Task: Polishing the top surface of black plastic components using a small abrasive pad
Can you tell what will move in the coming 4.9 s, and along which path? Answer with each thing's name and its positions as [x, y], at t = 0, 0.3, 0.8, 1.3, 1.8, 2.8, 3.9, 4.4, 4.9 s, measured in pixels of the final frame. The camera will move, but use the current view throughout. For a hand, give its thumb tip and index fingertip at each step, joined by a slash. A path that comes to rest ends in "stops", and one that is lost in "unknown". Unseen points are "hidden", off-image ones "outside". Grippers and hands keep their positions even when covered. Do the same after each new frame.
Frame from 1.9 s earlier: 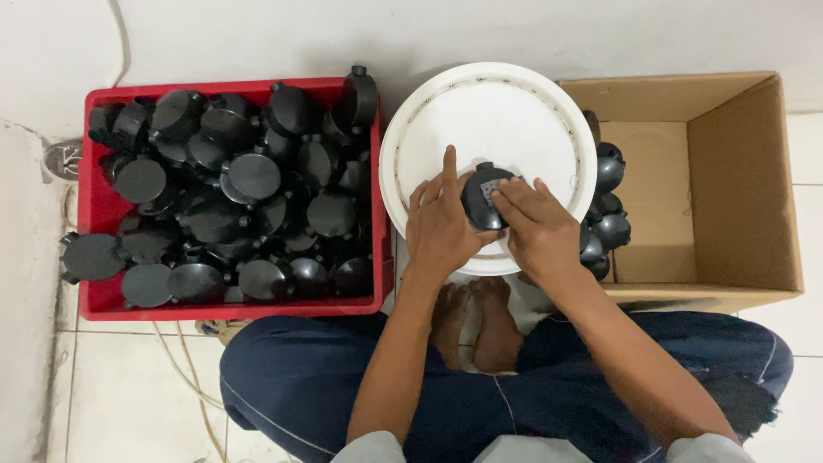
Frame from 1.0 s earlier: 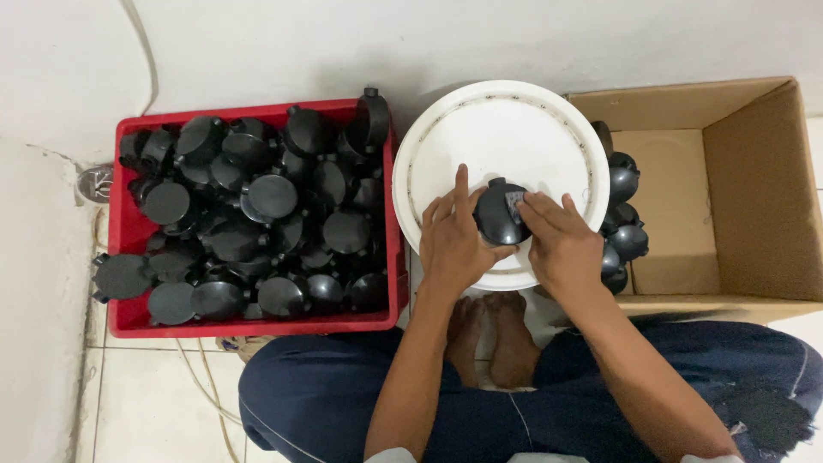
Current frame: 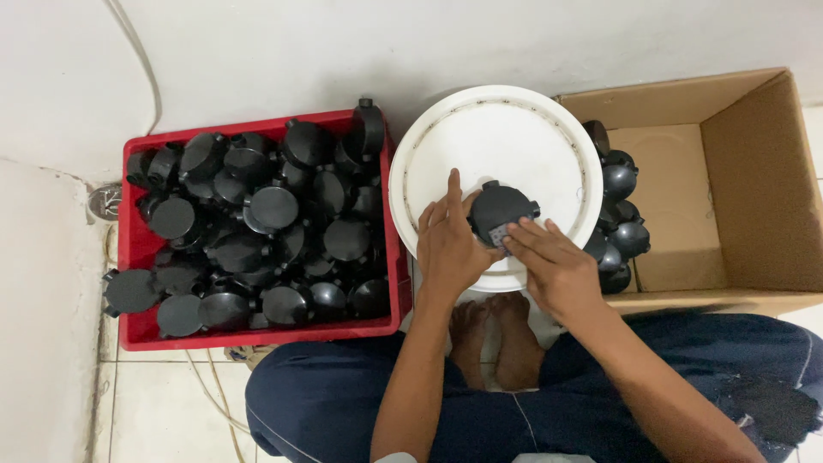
black round plastic component: [499, 213] [482, 216] [493, 213] [499, 207] [495, 219] [498, 214] [503, 210] stops
small patterned abrasive pad: [502, 234] [485, 194] [524, 217] [522, 238] [496, 187] [521, 212] [518, 217] [504, 234] [483, 226]
left hand: [500, 250]/[453, 172] [499, 250]/[449, 174] [507, 238]/[475, 183] [509, 230]/[508, 224] [509, 253]/[460, 175] [506, 250]/[456, 178] [506, 247]/[457, 178] [503, 242]/[454, 175] [494, 233]/[448, 174]
right hand: [527, 252]/[504, 242] [498, 211]/[479, 201] [537, 226]/[533, 209] [532, 218]/[527, 233] [510, 200]/[496, 184] [538, 232]/[522, 216] [537, 238]/[518, 219] [523, 253]/[503, 238] [502, 246]/[481, 232]

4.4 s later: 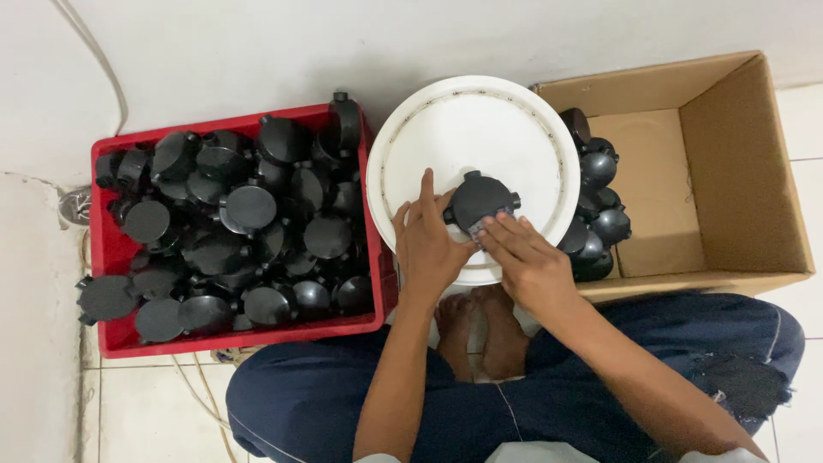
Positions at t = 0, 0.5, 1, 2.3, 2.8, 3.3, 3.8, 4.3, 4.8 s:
black round plastic component: [481, 205] [481, 201] [465, 204] [476, 213] [478, 219] [484, 226] [474, 211] [473, 216] [488, 218]
small patterned abrasive pad: [481, 229] [460, 222] [474, 179] [519, 209] [501, 208] [504, 209] [491, 246] [522, 201] [516, 201]
left hand: [481, 237]/[429, 171] [472, 228]/[422, 170] [476, 237]/[421, 173] [487, 226]/[470, 190] [489, 233]/[479, 196] [490, 239]/[480, 205] [482, 229]/[460, 200] [475, 234]/[462, 203] [484, 238]/[483, 201]
right hand: [501, 248]/[480, 233] [479, 241]/[457, 228] [472, 218]/[451, 204] [519, 223]/[520, 204] [522, 222]/[499, 214] [525, 227]/[507, 207] [509, 259]/[489, 247] [531, 215]/[528, 191] [538, 208]/[524, 195]

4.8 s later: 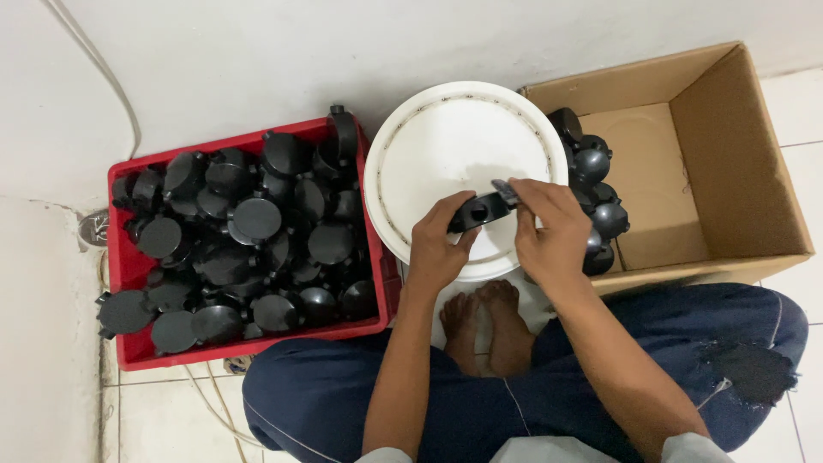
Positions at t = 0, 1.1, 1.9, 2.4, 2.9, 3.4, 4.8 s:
small patterned abrasive pad: [504, 192] [490, 215] [502, 192] [502, 189] [517, 196] [515, 222] [502, 230]
right hand: [526, 198]/[511, 185] [508, 228]/[486, 215] [513, 212]/[503, 198] [516, 207]/[505, 191] [541, 208]/[523, 191] [530, 230]/[519, 216] [518, 231]/[498, 226]

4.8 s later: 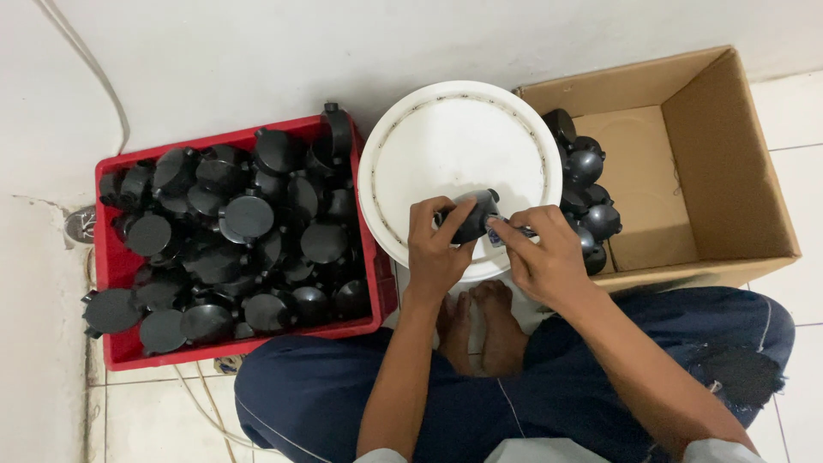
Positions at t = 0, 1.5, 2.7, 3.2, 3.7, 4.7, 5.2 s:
black round plastic component: [468, 217] [470, 210] [467, 207] [464, 205] [466, 205] [480, 200] [481, 201]
small patterned abrasive pad: [496, 231] [482, 250] [465, 189] [465, 193] [462, 188] [488, 210] [485, 219]
left hand: [474, 223]/[475, 201] [474, 225]/[475, 205] [483, 239]/[453, 183] [483, 237]/[452, 185] [481, 232]/[455, 184] stops
right hand: [513, 232]/[492, 228] [494, 258]/[481, 244] [483, 206]/[467, 192] [480, 211]/[461, 199] [482, 204]/[461, 191] [506, 223]/[492, 209] [507, 231]/[490, 217]

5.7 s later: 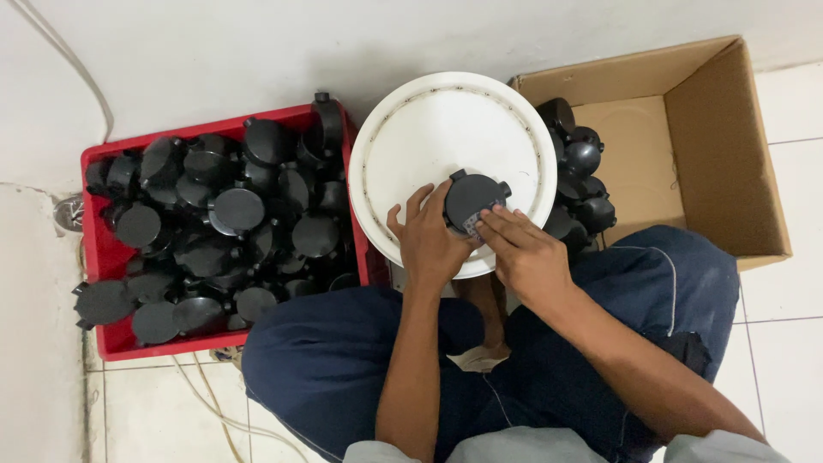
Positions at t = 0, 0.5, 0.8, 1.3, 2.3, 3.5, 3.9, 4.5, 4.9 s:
black round plastic component: [473, 202] [470, 202] [443, 187] [552, 209] [580, 235] hidden hidden hidden hidden
small patterned abrasive pad: [475, 225] [468, 231] [481, 211] [489, 209] stops
black round plastic component: [315, 235] [315, 235] [315, 235] [315, 235] [315, 235] [315, 235] [315, 235] [309, 245] [317, 259]
left hand: [477, 230]/[449, 183] [468, 228]/[443, 180] [473, 209]/[409, 170] [531, 210]/[548, 198] [579, 227]/[548, 229] [416, 298]/[428, 300] [292, 265]/[292, 254] [295, 267]/[261, 233] [305, 293]/[246, 255]
right hand: [496, 240]/[477, 227] [488, 242]/[465, 234] [497, 220]/[484, 209] [559, 235]/[570, 186] [588, 224]/[591, 208] [465, 305]/[464, 320] [323, 272]/[333, 294] [311, 267]/[298, 228] [322, 298]/[328, 247]

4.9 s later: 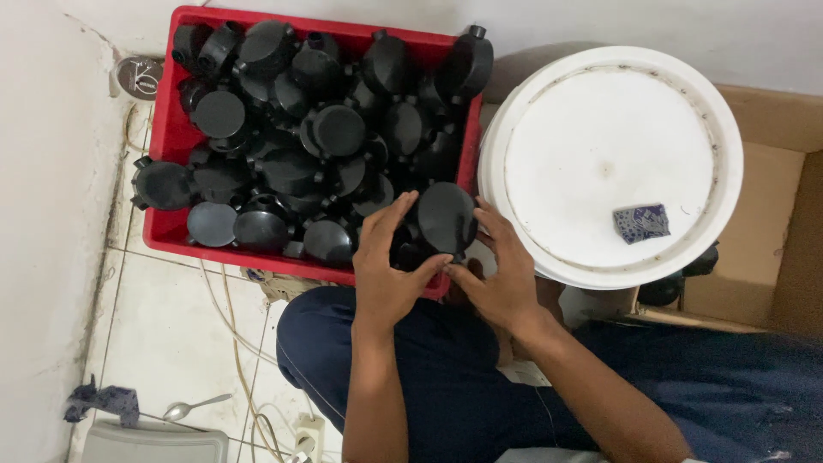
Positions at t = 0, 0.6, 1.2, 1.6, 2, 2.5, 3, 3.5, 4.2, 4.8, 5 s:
small patterned abrasive pad: [640, 223] [636, 216] [646, 202] [637, 226] [624, 273] [626, 287] [631, 246] [612, 200] [614, 222] stops
black round plastic component: [446, 217] [595, 204] [617, 210] stops
left hand: [453, 256]/[404, 192] [607, 244]/[583, 177] [636, 262]/[606, 181] [658, 238]/[658, 224] [641, 246]/[649, 252] [639, 271]/[642, 264] [670, 243]/[662, 214] [631, 254]/[595, 163] [630, 257]/[597, 176] [624, 257]/[597, 177] [631, 259]/[597, 178]
right hand: [448, 264]/[478, 209] [672, 253]/[667, 231] [688, 220]/[687, 201] [698, 249]/[699, 223] [693, 276]/[690, 277] [674, 266]/[677, 264] [656, 250]/[656, 241] [645, 221]/[631, 204] [653, 243]/[634, 225] [652, 248]/[640, 226] [660, 226]/[678, 233]

